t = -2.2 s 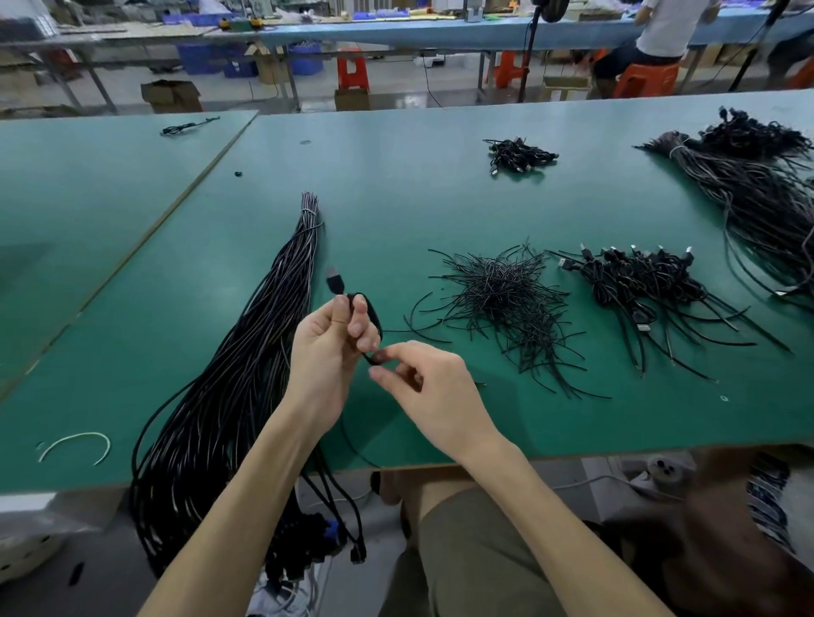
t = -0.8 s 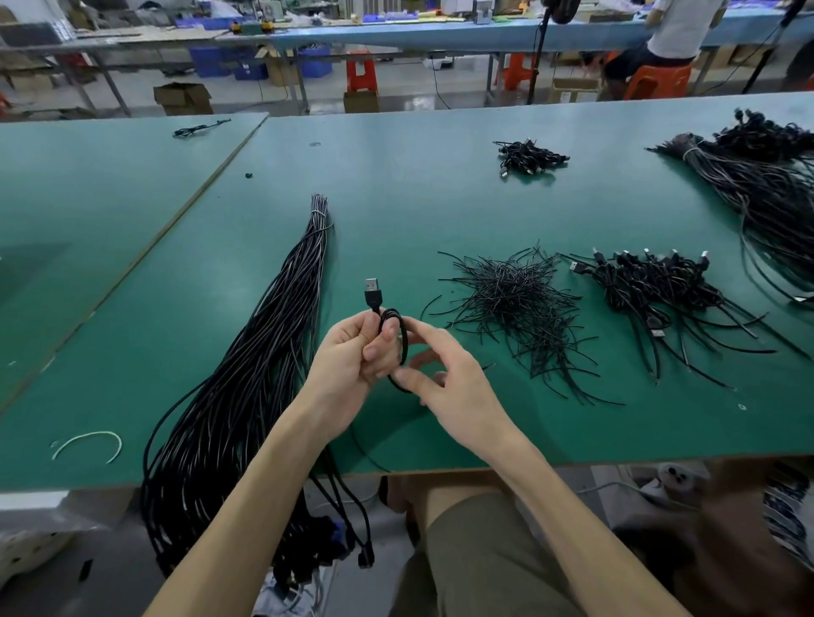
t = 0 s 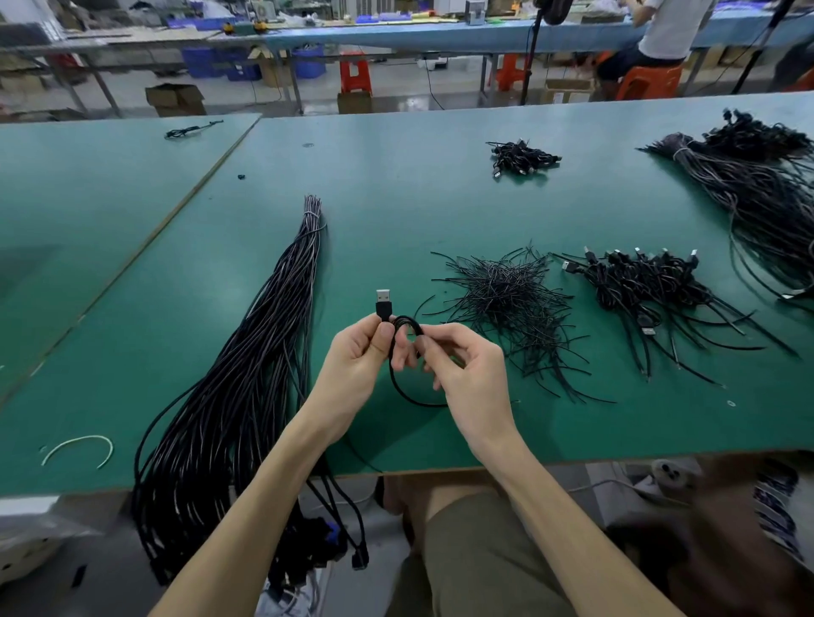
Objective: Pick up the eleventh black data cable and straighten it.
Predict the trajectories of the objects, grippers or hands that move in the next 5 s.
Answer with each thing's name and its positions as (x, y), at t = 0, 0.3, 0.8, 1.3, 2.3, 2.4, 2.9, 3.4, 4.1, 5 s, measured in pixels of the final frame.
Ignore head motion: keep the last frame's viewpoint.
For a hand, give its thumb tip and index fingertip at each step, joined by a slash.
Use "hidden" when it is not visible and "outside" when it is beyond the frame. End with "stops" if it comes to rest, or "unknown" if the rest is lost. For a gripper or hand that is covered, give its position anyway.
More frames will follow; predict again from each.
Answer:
black USB data cable: (407, 326) (406, 330) (396, 334) (403, 336) (403, 339) (399, 338) (383, 333) (382, 332) (385, 331) (393, 321)
left hand: (392, 323)/(404, 348) (388, 322)/(401, 348) (389, 325)/(403, 347) (389, 326)/(404, 340) (410, 348)/(408, 329) (410, 349)/(408, 334) (395, 341)/(402, 335) (390, 338)/(398, 335) (402, 336)/(408, 339) (492, 284)/(496, 286)
right hand: (421, 341)/(416, 333) (421, 342)/(415, 338) (384, 369)/(409, 319) (410, 353)/(407, 323) (411, 361)/(401, 338) (413, 360)/(402, 342) (411, 363)/(404, 346) (407, 350)/(408, 359) (413, 345)/(404, 364) (428, 362)/(421, 374)

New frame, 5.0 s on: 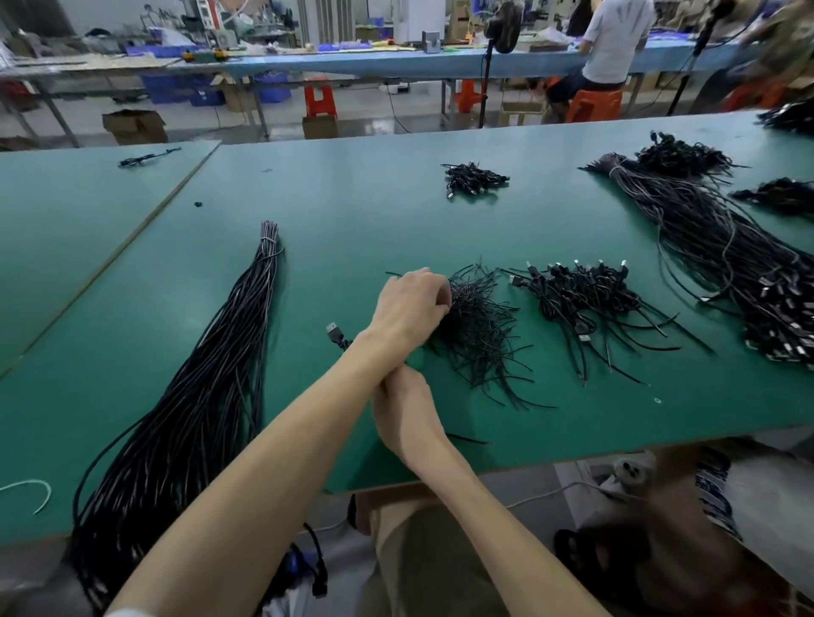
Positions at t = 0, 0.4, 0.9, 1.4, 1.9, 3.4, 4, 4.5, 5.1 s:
black USB data cable: (343, 342) (362, 351) (357, 358) (351, 346) (347, 347) (370, 356) (358, 351) stops
black twist tie: hidden (390, 263) (363, 343) (371, 351) (369, 351) (378, 363) (363, 360) stops
left hand: (440, 301)/(444, 303) (387, 274)/(384, 270) (366, 353)/(360, 340) (364, 354)/(335, 343) (362, 355)/(366, 351) (380, 374)/(387, 339) (367, 366)/(367, 358) (350, 362)/(363, 358) (357, 362)/(353, 368)
right hand: (381, 380)/(373, 393) (371, 356)/(369, 383) (375, 359)/(363, 381) (372, 359)/(362, 378) (370, 363)/(358, 381) (386, 340)/(359, 348) (372, 349)/(360, 371) (365, 361)/(358, 369) (364, 359)/(373, 362)

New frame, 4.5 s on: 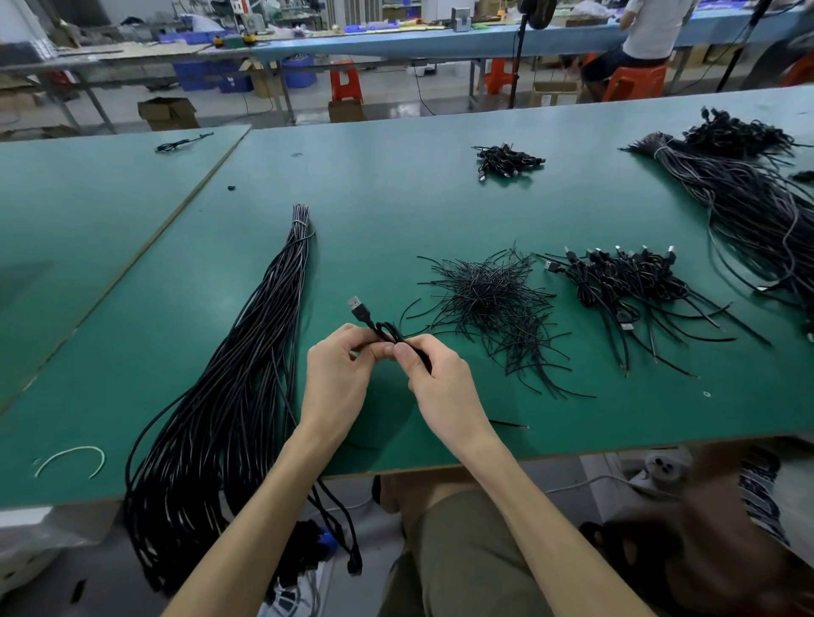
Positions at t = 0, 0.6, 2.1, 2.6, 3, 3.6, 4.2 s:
black USB data cable: (390, 335) (390, 334) (400, 332) (406, 334) (403, 332) (433, 361) (383, 336)
black twist tie: (393, 342) (394, 341) (405, 341) (409, 343) (408, 340) (430, 360) (378, 338)
left hand: (384, 344)/(398, 340) (392, 345)/(389, 350) (395, 342)/(399, 361) (402, 342)/(408, 369) (401, 341)/(406, 361) (420, 365)/(417, 386) (365, 326)/(366, 348)
right hand: (400, 344)/(392, 352) (400, 342)/(408, 345) (415, 343)/(421, 347) (419, 341)/(422, 344) (418, 334)/(427, 345) (452, 320)/(424, 325) (429, 326)/(395, 355)

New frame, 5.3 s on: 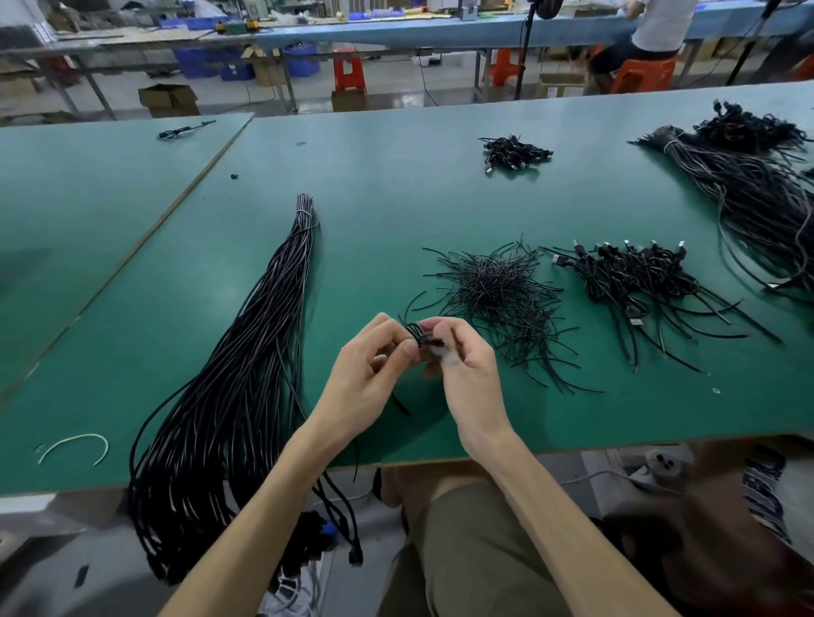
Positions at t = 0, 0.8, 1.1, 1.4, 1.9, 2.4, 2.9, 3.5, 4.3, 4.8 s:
black USB data cable: (418, 336) (417, 344) (410, 346) (391, 328) (399, 330) (401, 333) (413, 354) (405, 356) (398, 337) (407, 335)
black twist tie: (415, 338) (408, 340) (398, 332) (391, 332) (395, 334) (396, 337) (411, 357) (399, 356) (397, 335) (407, 338)
left hand: (413, 340)/(412, 360) (398, 330)/(390, 347) (390, 325)/(382, 342) (381, 326)/(374, 342) (373, 340)/(376, 353) (377, 343)/(382, 350) (376, 366)/(394, 368) (370, 359)/(377, 359) (385, 334)/(383, 332) (402, 334)/(402, 345)
right hand: (436, 326)/(419, 331) (473, 307)/(432, 322) (440, 324)/(422, 330) (414, 340)/(403, 346) (421, 329)/(410, 333) (434, 323)/(415, 321) (438, 327)/(429, 327) (396, 367)/(407, 349) (395, 355)/(410, 348) (399, 364)/(416, 350)

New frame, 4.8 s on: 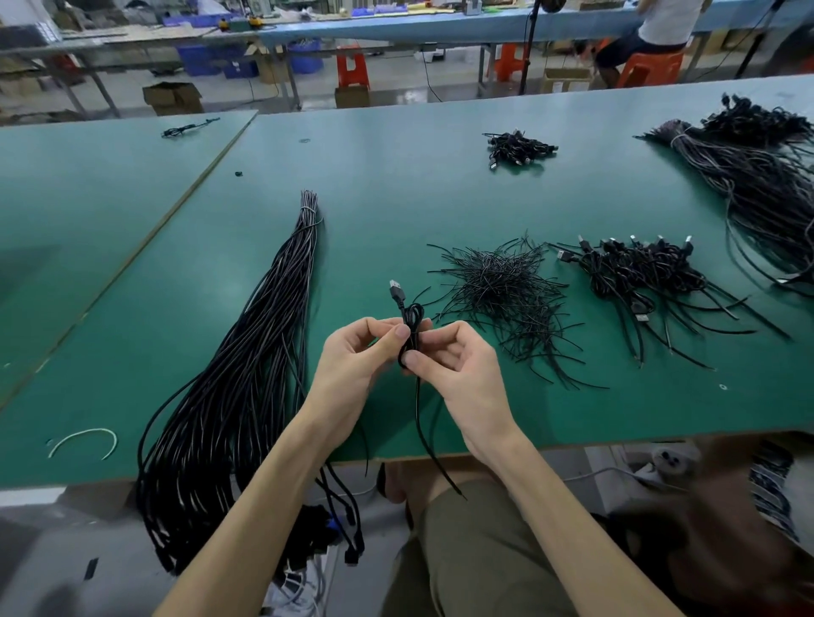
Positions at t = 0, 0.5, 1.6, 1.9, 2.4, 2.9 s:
black USB data cable: (411, 331) (405, 334) (407, 335) (404, 334) (399, 337) (377, 317)
black twist tie: (411, 333) (405, 337) (410, 340) (409, 340) (403, 342) (374, 313)
left hand: (406, 329)/(406, 341) (400, 334)/(412, 341) (407, 339)/(409, 347) (408, 341)/(430, 332) (409, 341)/(408, 359) (367, 303)/(390, 311)
right hand: (403, 360)/(420, 346) (407, 359)/(418, 346) (412, 350)/(400, 357) (415, 348)/(398, 359) (410, 347)/(393, 356) (426, 328)/(400, 352)

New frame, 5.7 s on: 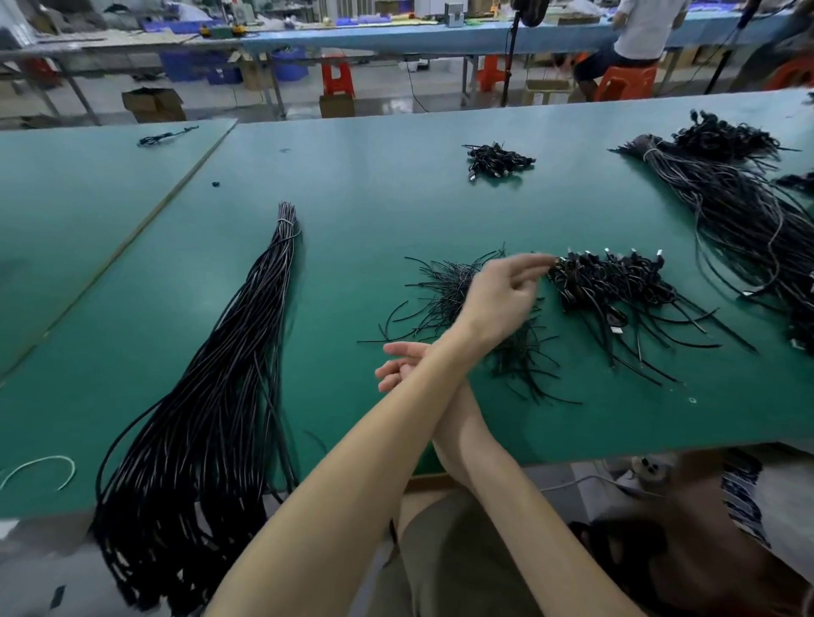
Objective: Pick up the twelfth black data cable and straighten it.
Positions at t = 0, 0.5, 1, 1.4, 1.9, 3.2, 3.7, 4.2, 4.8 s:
black USB data cable: hidden (281, 303) (326, 291) (416, 357) (378, 381) (428, 338) (390, 347) (334, 315) (319, 303)
left hand: (522, 290)/(546, 262) (293, 321)/(289, 305) (359, 328)/(370, 324) (413, 355)/(427, 353) (347, 414)/(347, 416) (372, 323)/(392, 335) (385, 343)/(401, 333) (345, 319)/(338, 299) (381, 330)/(386, 331)

